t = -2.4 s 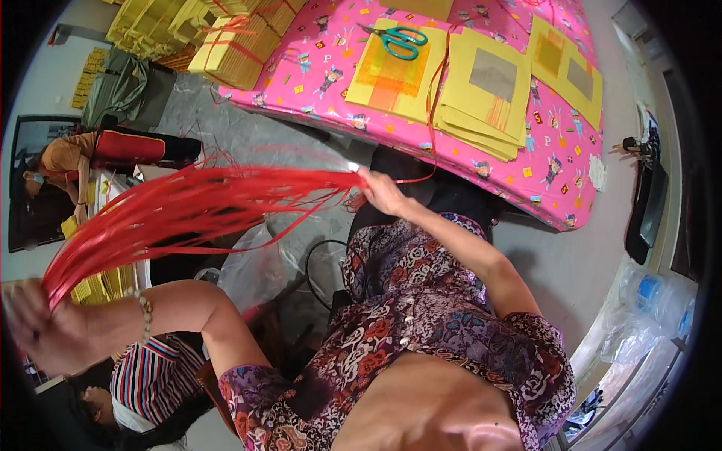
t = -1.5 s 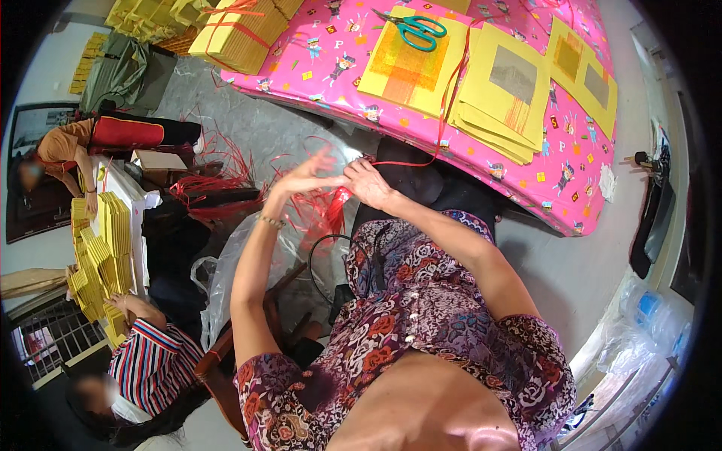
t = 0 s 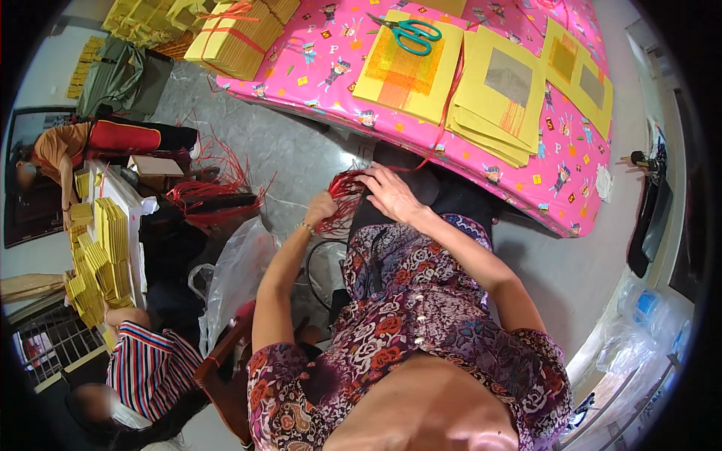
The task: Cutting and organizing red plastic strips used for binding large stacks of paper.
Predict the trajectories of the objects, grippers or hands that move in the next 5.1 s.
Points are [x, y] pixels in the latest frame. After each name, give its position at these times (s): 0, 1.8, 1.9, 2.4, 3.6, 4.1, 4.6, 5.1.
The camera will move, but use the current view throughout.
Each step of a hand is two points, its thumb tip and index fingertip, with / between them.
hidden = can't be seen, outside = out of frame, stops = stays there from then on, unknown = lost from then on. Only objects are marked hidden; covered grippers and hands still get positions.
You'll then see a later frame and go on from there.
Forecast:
bundle of red plastic strips: [342, 197] [320, 192] [313, 200] [260, 191] [427, 92] [472, 86] [459, 107] [447, 120]
left hand: [332, 200]/[326, 196] [306, 202]/[302, 198] [300, 208]/[296, 198] [133, 252]/[123, 214] [306, 193]/[310, 192] [452, 113]/[456, 84] [461, 115]/[457, 123] [448, 130]/[454, 147]
right hand: [372, 198]/[363, 177] [347, 210]/[337, 178] [318, 210]/[302, 174] [394, 185]/[393, 165] [549, 29]/[550, 24] [446, 102]/[451, 99] [477, 110]/[479, 102] [462, 116]/[460, 97]

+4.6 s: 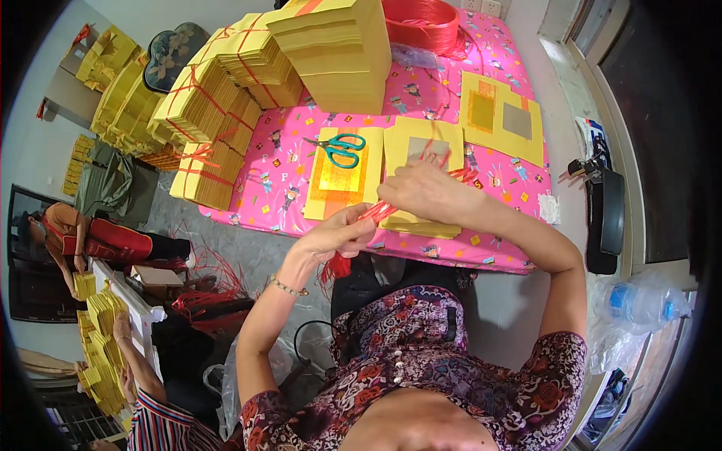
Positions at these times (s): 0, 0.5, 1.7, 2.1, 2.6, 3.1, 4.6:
bundle of red plastic strips: [379, 212] [374, 224] [351, 218] [347, 210] [341, 212] [314, 220] [327, 232]
teal-handled scissors: [336, 148] [336, 148] [385, 118] [404, 185] [381, 174] [402, 179] [404, 227]
left hand: [378, 221]/[382, 224] [375, 233]/[385, 243] [349, 246]/[349, 237] [342, 244]/[334, 238] [332, 249]/[325, 241] [320, 240]/[325, 238] [328, 258]/[343, 260]
right hand: [395, 208]/[395, 201] [384, 217]/[381, 201] [382, 132]/[380, 122] [408, 197]/[405, 195] [384, 184]/[387, 186] [410, 184]/[400, 194] [430, 221]/[395, 242]

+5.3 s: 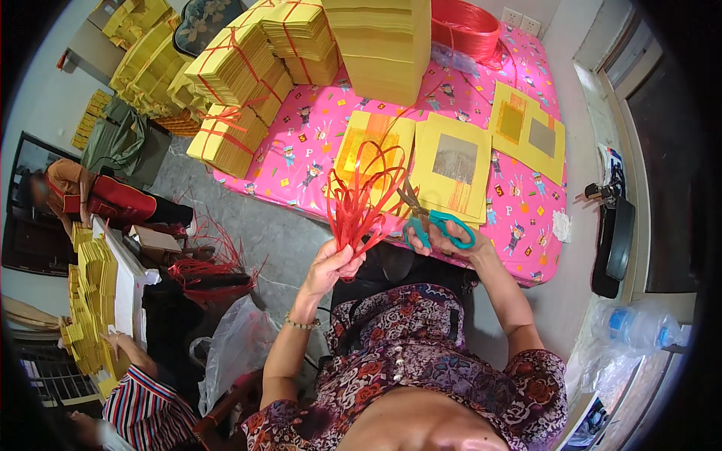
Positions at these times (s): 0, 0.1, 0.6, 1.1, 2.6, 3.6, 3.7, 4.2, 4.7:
bundle of red plastic strips: [352, 218] [351, 217] [369, 215] [381, 221] [382, 227] [352, 202] [351, 201] [366, 211] [375, 215]
teal-handled scissors: [428, 219] [427, 218] [431, 220] [422, 209] [434, 205] [426, 238] [422, 236] [419, 228] [420, 230]
left hand: [346, 245]/[363, 253] [346, 242]/[362, 252] [364, 241]/[364, 225] [369, 245]/[367, 233] [370, 253]/[375, 234] [350, 220]/[365, 231] [347, 219]/[365, 232] [356, 222]/[373, 241] [364, 226]/[374, 249]
right hand: [456, 223]/[412, 232] [457, 224]/[412, 231] [456, 219]/[415, 236] [433, 209]/[411, 223] [464, 203]/[420, 221] [451, 237]/[417, 255] [443, 237]/[411, 253] [440, 230]/[411, 246] [444, 234]/[415, 243]

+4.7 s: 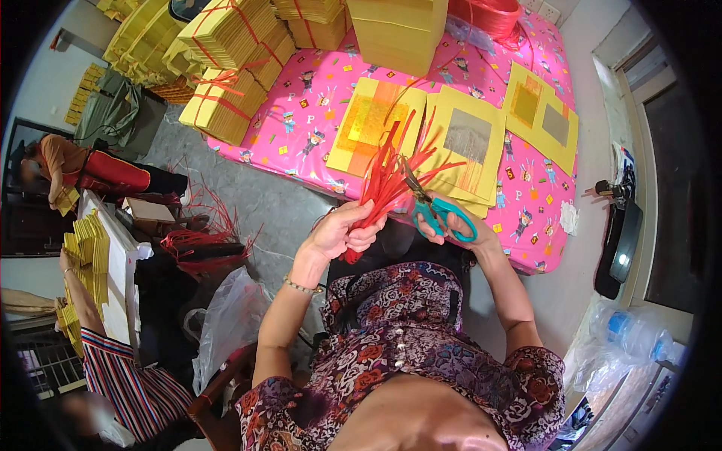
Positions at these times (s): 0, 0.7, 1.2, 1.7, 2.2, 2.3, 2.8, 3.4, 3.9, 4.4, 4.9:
bundle of red plastic strips: [381, 188] [387, 185] [394, 173] [399, 170] [404, 172] [406, 172] [406, 178] [404, 180] [414, 187] [411, 187] [410, 174]
teal-handled scissors: [430, 207] [461, 207] [436, 219] [449, 232] [436, 206] [439, 204] [444, 203] [446, 224] [445, 210] [446, 203] [436, 236]
left hand: [369, 200]/[379, 225] [374, 193]/[387, 218] [384, 192]/[377, 190] [393, 193]/[382, 188] [398, 197]/[385, 189] [399, 198]/[386, 189] [397, 200]/[385, 198] [395, 200]/[386, 193] [398, 209]/[390, 200] [395, 207]/[387, 200] [395, 200]/[385, 198]
right hand: [456, 214]/[423, 220] [489, 222]/[443, 226] [457, 225]/[426, 233] [473, 246]/[431, 235] [449, 205]/[421, 219] [454, 201]/[424, 215] [458, 199]/[434, 214] [468, 220]/[433, 242] [455, 206]/[432, 226] [459, 202]/[439, 219] [445, 249]/[430, 246]

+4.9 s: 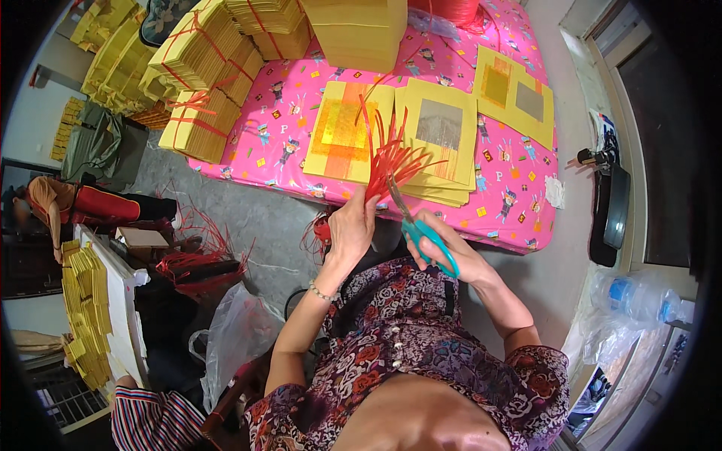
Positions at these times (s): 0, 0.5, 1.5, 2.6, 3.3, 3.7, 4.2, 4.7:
bundle of red plastic strips: [386, 171] [390, 172] [398, 178] [383, 174] [386, 176] [385, 180] [386, 185] [390, 187]
teal-handled scissors: [415, 229] [417, 210] [413, 209] [418, 228] [426, 224] [422, 223] [427, 228] [430, 223]
left hand: [374, 199]/[364, 198] [376, 202]/[370, 190] [389, 203]/[380, 195] [380, 191]/[376, 189] [379, 189]/[379, 188] [381, 198]/[374, 191] [383, 204]/[373, 198] [383, 208]/[373, 203]
right hand: [424, 241]/[412, 239] [413, 219]/[415, 222] [403, 228]/[430, 205] [423, 238]/[421, 240] [440, 225]/[415, 232] [436, 224]/[411, 235] [443, 227]/[416, 244] [449, 218]/[429, 248]

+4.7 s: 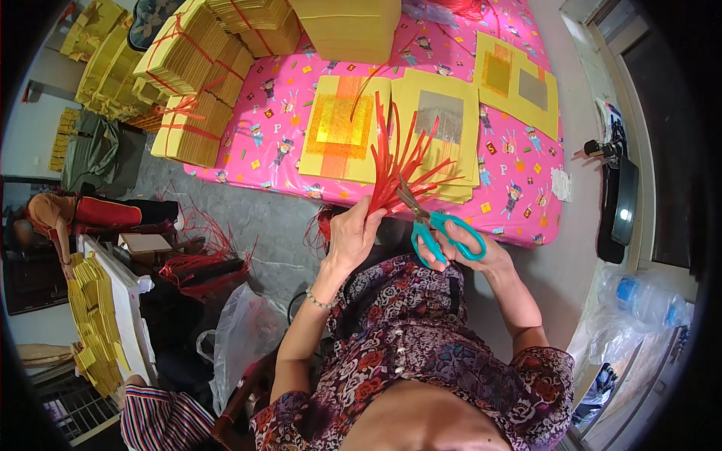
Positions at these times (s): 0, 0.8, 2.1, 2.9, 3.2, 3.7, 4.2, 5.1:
bundle of red plastic strips: [389, 186] [396, 189] [388, 181] [378, 180] [377, 182] [377, 184] [343, 178] [367, 103]
teal-handled scissors: [432, 225] [439, 221] [424, 226] [406, 231] [407, 242] [410, 240] [466, 174] [424, 149]
left hand: [383, 208]/[372, 204] [388, 214]/[377, 205] [379, 197]/[378, 189] [372, 197]/[380, 208] [380, 206]/[375, 197] [379, 209]/[376, 196] [321, 189]/[348, 206] [328, 93]/[368, 137]
right hand: [451, 221]/[431, 250] [458, 213]/[434, 243] [437, 226]/[416, 246] [405, 250]/[411, 243] [397, 267]/[407, 248] [400, 265]/[411, 246] [458, 187]/[473, 180] [316, 211]/[317, 197]

